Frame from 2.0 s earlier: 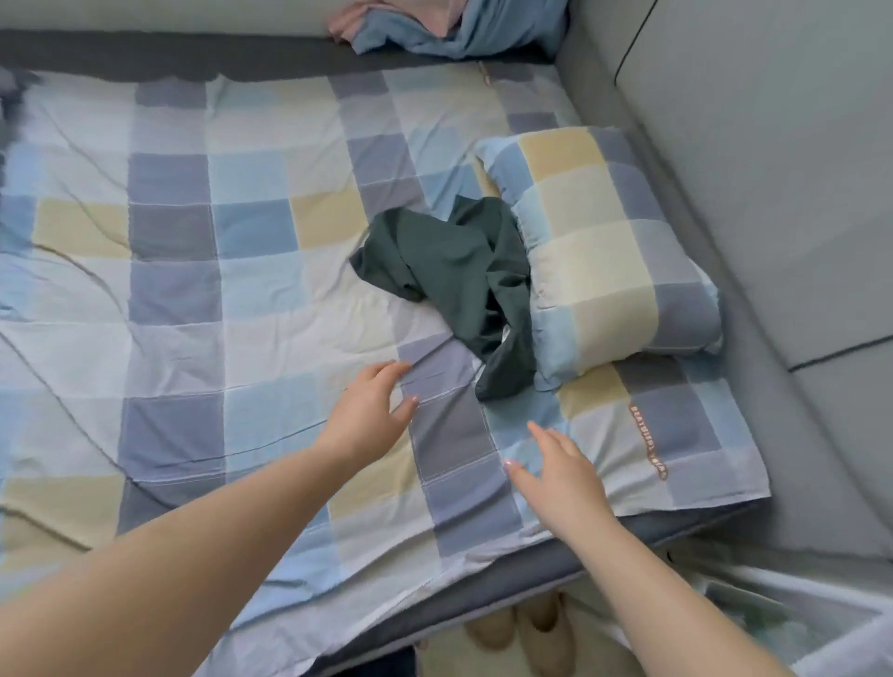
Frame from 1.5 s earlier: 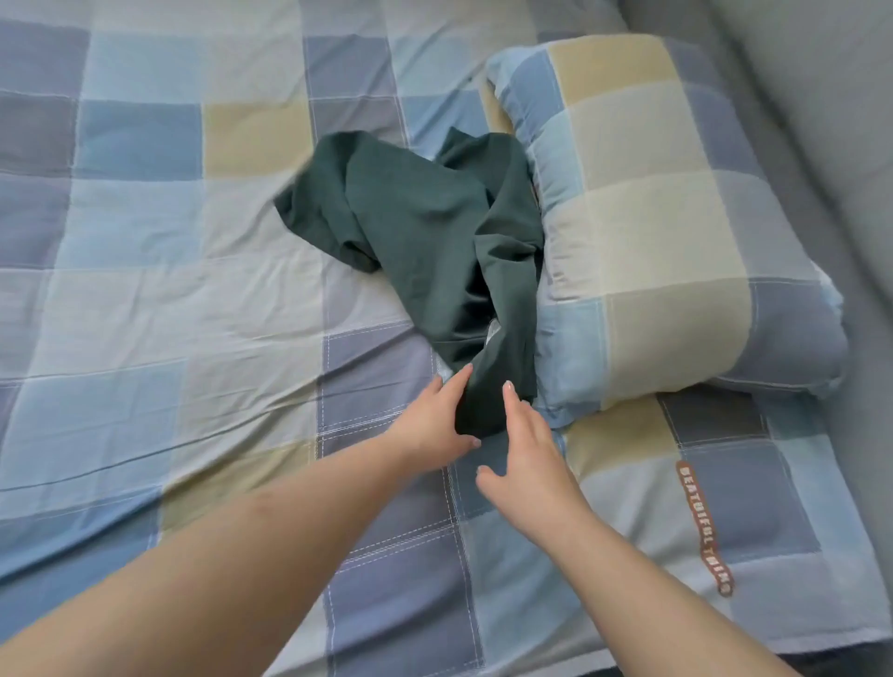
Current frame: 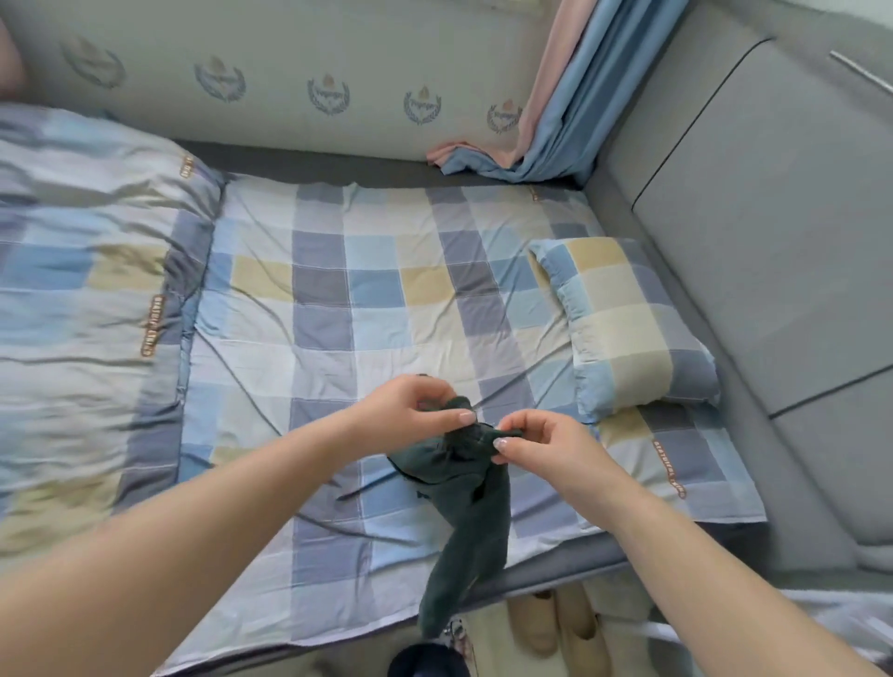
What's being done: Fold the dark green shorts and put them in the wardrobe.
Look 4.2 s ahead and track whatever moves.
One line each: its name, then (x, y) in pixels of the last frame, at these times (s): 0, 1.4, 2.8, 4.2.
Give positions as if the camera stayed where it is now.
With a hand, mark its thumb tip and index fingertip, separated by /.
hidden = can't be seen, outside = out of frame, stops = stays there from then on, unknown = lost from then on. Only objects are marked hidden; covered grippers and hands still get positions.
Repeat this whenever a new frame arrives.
dark green shorts: (463, 496) (178, 334) (381, 272) (367, 450)
right hand: (495, 445)/(495, 441) (293, 284)/(306, 293) (521, 124)/(516, 116) (478, 578)/(473, 562)

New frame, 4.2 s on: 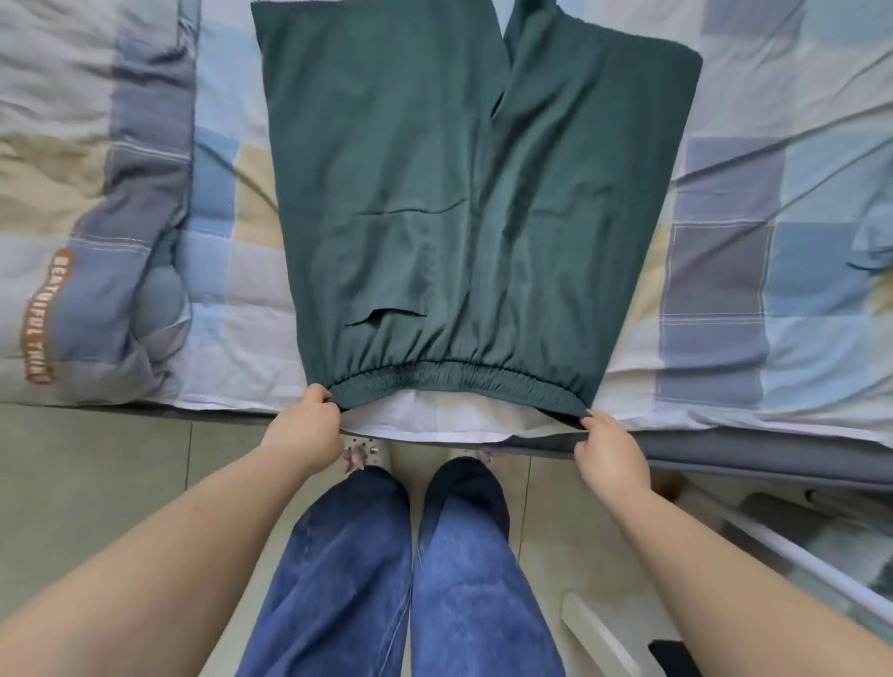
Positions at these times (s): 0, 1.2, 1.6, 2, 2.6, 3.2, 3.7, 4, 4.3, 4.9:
dark green shorts: (467, 209) (472, 214) (508, 211) (584, 223) (577, 264) (565, 225) (526, 313) (538, 296) (567, 251) (558, 205)
left hand: (335, 433)/(328, 418) (299, 164)/(279, 125) (384, 69)/(400, 32) (660, 120)/(661, 60) (661, 228)/(666, 159) (491, 337)/(485, 297) (451, 437)/(447, 450) (443, 365)/(446, 398) (494, 185)/(499, 211) (551, 233)/(563, 189)
right hand: (586, 437)/(582, 412) (310, 338)/(330, 336) (411, 323)/(396, 255) (577, 343)/(594, 281) (597, 370)/(610, 329) (576, 380)/(594, 346) (527, 479)/(532, 486) (581, 434)/(564, 430) (644, 265)/(657, 248) (555, 244)/(569, 194)

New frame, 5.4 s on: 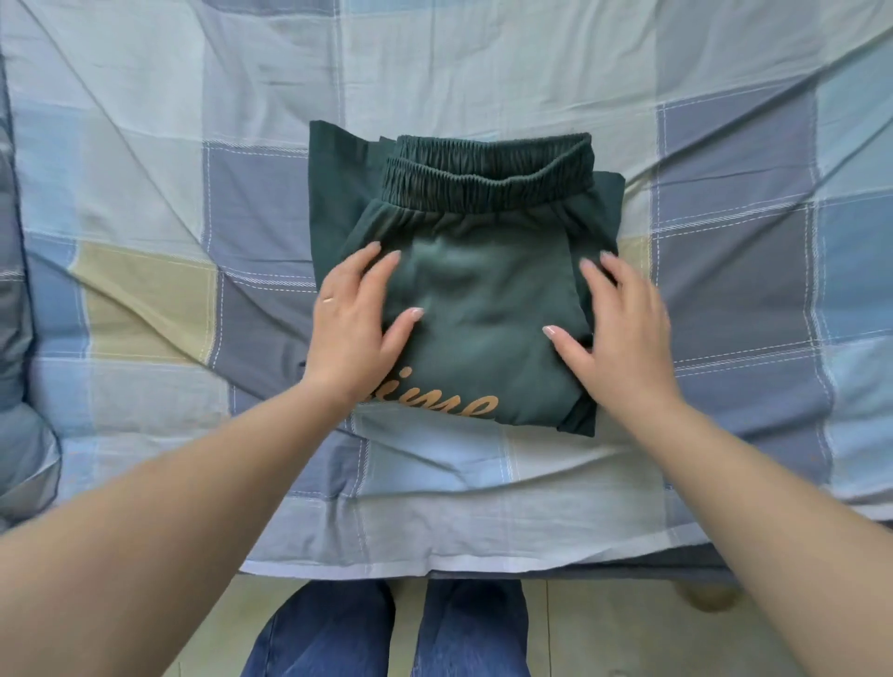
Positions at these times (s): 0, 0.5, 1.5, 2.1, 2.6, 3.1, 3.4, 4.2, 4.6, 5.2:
dark green shorts: (472, 286) (468, 282) (481, 456) outside outside outside outside hidden outside outside
left hand: (413, 306)/(388, 257) (334, 360)/(332, 370) (409, 467)/(427, 390) outside outside outside unknown
right hand: (549, 326)/(588, 269) (588, 377)/(595, 391) (557, 499)/(577, 419) outside outside unknown

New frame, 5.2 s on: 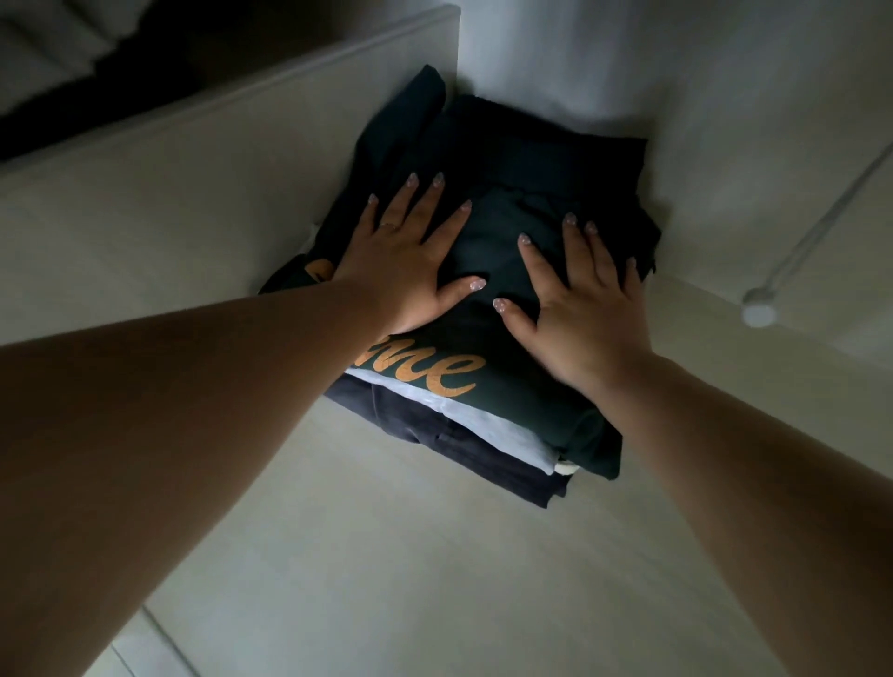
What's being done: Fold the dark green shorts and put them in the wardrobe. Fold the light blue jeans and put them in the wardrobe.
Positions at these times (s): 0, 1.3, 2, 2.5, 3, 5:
dark green shorts: (488, 265) (469, 264) (469, 264) (469, 264) hidden hidden

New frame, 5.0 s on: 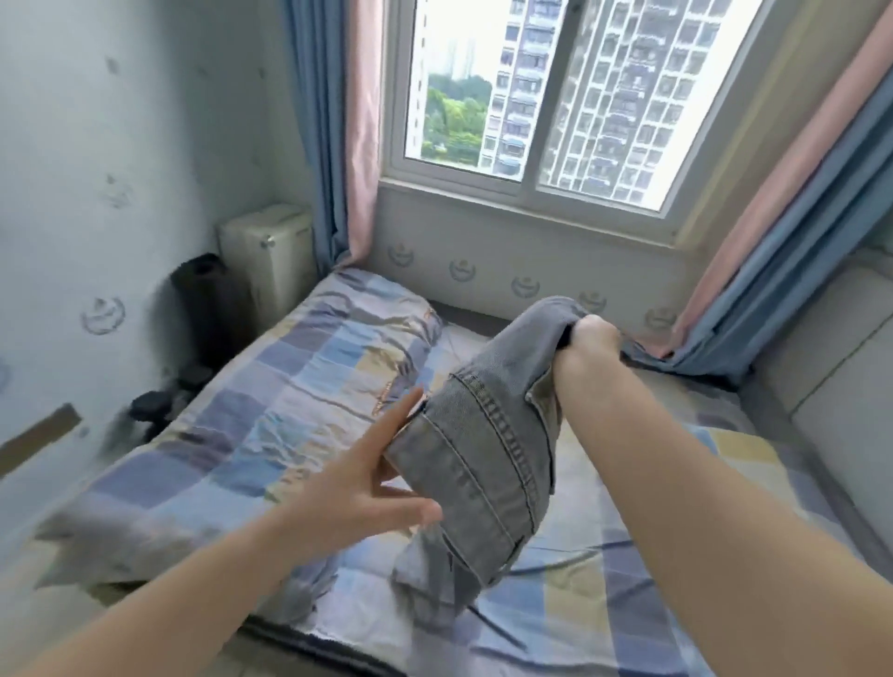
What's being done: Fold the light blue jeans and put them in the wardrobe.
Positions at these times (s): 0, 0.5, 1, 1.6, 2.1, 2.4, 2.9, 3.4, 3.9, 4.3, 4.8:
light blue jeans: hidden (502, 495) (503, 482) (492, 499) (682, 315) (859, 234) (788, 267) (436, 400) (280, 436) (276, 457) (297, 471)
left hand: (446, 511)/(429, 390) (501, 333)/(492, 329) (533, 406)/(477, 353) (460, 408)/(471, 396) (659, 224)/(673, 215) (828, 148)/(846, 141) (675, 234)/(686, 235) (323, 391)/(330, 397) (144, 441)/(150, 448) (138, 474)/(139, 479) (221, 436)/(217, 433)

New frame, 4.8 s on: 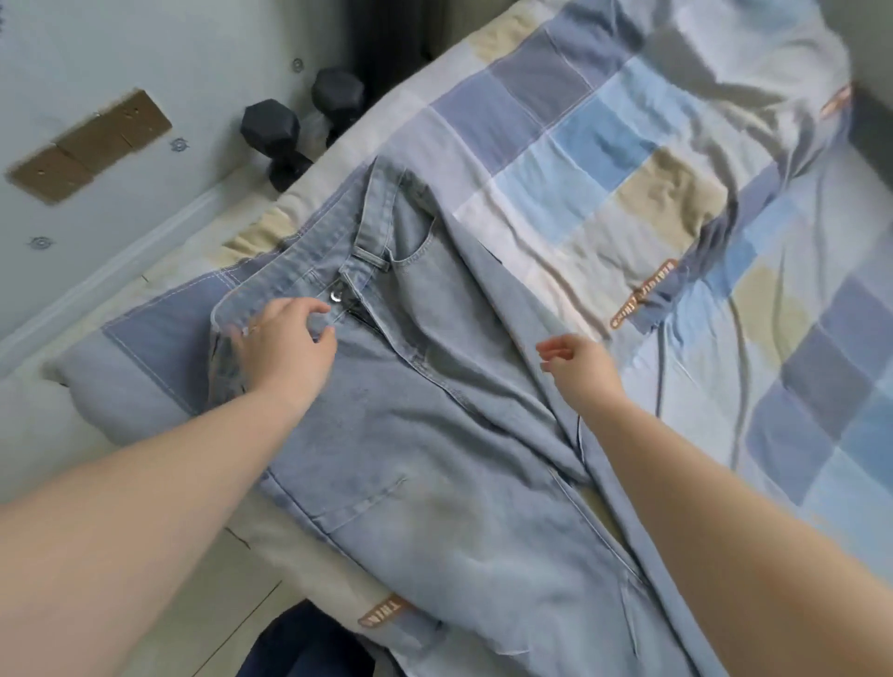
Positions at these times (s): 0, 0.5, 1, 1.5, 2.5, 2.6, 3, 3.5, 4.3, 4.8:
light blue jeans: (453, 447) (453, 447) (631, 538) (679, 460) (646, 571) (641, 588) (665, 636) (608, 562) (587, 543) (528, 461)
left hand: (327, 323)/(323, 307) (587, 503)/(587, 497) (647, 491)/(633, 498) (761, 517)/(747, 463) outside/(672, 674) outside outside (599, 665)/(595, 647) (525, 655)/(529, 660) (469, 644)/(467, 639)
right hand: (556, 361)/(535, 351) (672, 615)/(666, 599) (760, 671)/outside (869, 538)/(892, 535) outside outside outside outside outside outside

